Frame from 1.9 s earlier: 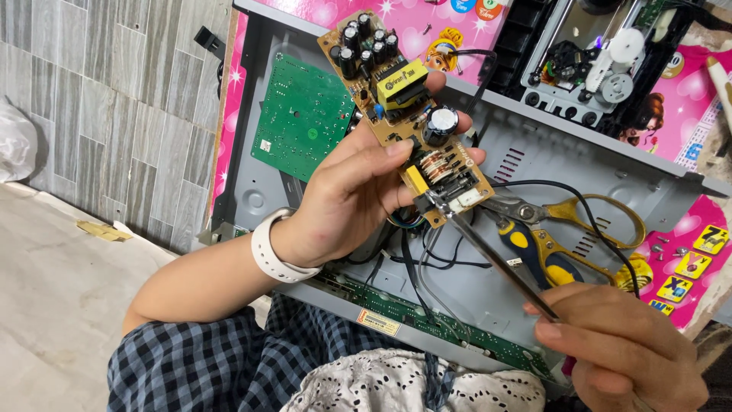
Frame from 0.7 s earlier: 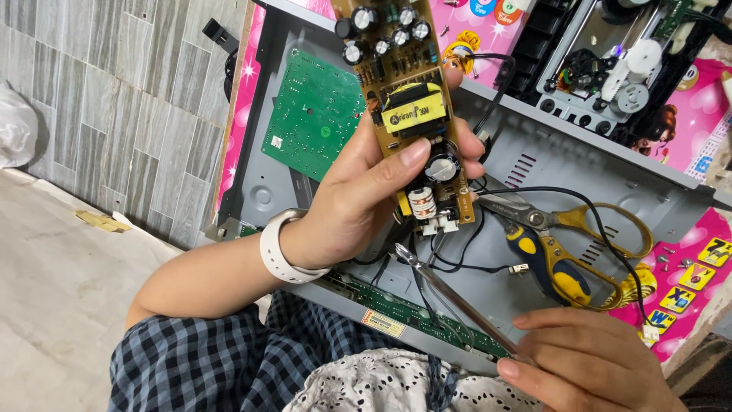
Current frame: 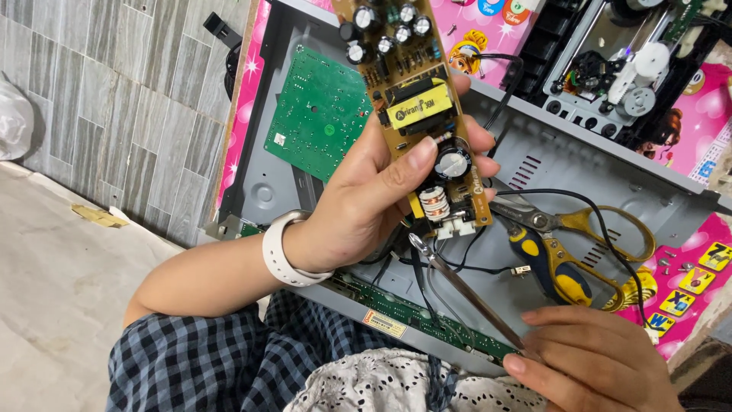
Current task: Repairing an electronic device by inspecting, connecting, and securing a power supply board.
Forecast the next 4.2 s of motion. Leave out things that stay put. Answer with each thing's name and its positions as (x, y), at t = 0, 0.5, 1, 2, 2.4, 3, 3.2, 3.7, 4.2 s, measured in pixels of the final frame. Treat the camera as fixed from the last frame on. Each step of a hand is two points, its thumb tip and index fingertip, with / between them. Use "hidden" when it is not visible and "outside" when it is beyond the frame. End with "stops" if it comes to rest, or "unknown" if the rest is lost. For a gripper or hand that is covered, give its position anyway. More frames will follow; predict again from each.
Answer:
brown power supply board: (420, 109) (429, 114) (437, 116) (425, 100) (427, 98) (394, 102) (395, 98) (375, 109) (377, 108)
screwdriver with blue and orange handle: (512, 336) (512, 340) (512, 341) (550, 326) (583, 330) (579, 318) (577, 321) (572, 325) (572, 327)
left hand: (430, 150)/(460, 84) (433, 142)/(477, 97) (435, 142)/(482, 104) (471, 235)/(452, 71) (463, 233)/(456, 86) (472, 257)/(432, 61) (465, 249)/(430, 56) (462, 255)/(424, 70) (459, 245)/(419, 61)
right hand: (532, 390)/(510, 356) (520, 368)/(510, 358) (514, 366)/(508, 360) (589, 408)/(544, 344) (617, 400)/(594, 365) (649, 379)/(598, 353) (639, 395)/(586, 347) (623, 380)/(574, 341) (620, 382)/(573, 343)

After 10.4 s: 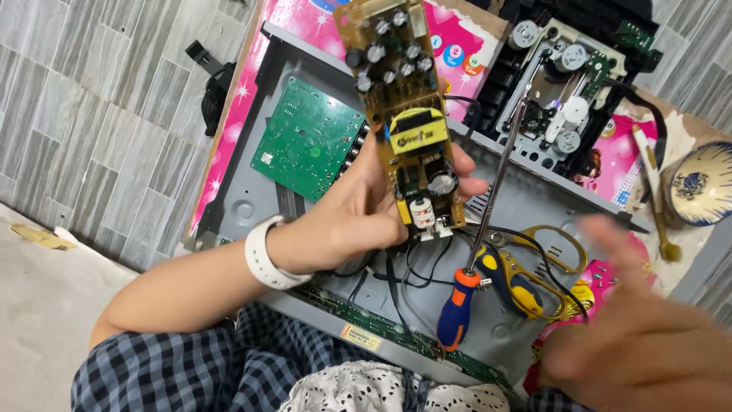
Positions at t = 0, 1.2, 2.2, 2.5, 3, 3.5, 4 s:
brown power supply board: (408, 120) (407, 172) (416, 133) (422, 138) (432, 158) (436, 149) (399, 131)
left hand: (410, 221)/(434, 133) (417, 246)/(472, 209) (414, 236)/(437, 140) (420, 237)/(441, 139) (416, 239)/(448, 148) (437, 250)/(448, 141) (425, 232)/(427, 139)
right hand: (557, 381)/(552, 234) (474, 369)/(483, 364) (468, 247)/(465, 249) (461, 236)/(460, 224) (444, 245)/(447, 205) (452, 238)/(445, 213) (448, 241)/(457, 214)

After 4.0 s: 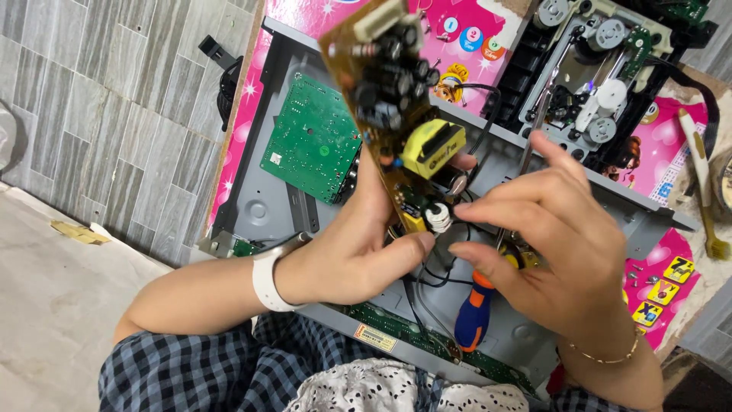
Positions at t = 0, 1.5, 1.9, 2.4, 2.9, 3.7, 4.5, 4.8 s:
brown power supply board: (400, 126) (420, 139) (414, 135) (423, 141) (425, 144) (414, 138) stops
left hand: (431, 234)/(431, 134) (426, 251)/(406, 117) (416, 224)/(448, 128) (388, 165)/(443, 127) (394, 181)/(448, 130) (383, 163)/(436, 120) (394, 182)/(466, 127) (395, 173)/(467, 126)
right hand: (455, 243)/(465, 214) (436, 240)/(459, 222) (439, 233)/(452, 217) (429, 242)/(450, 219) (427, 239)/(448, 226) (413, 276)/(441, 220) (411, 270)/(429, 245) (413, 272)/(427, 241)

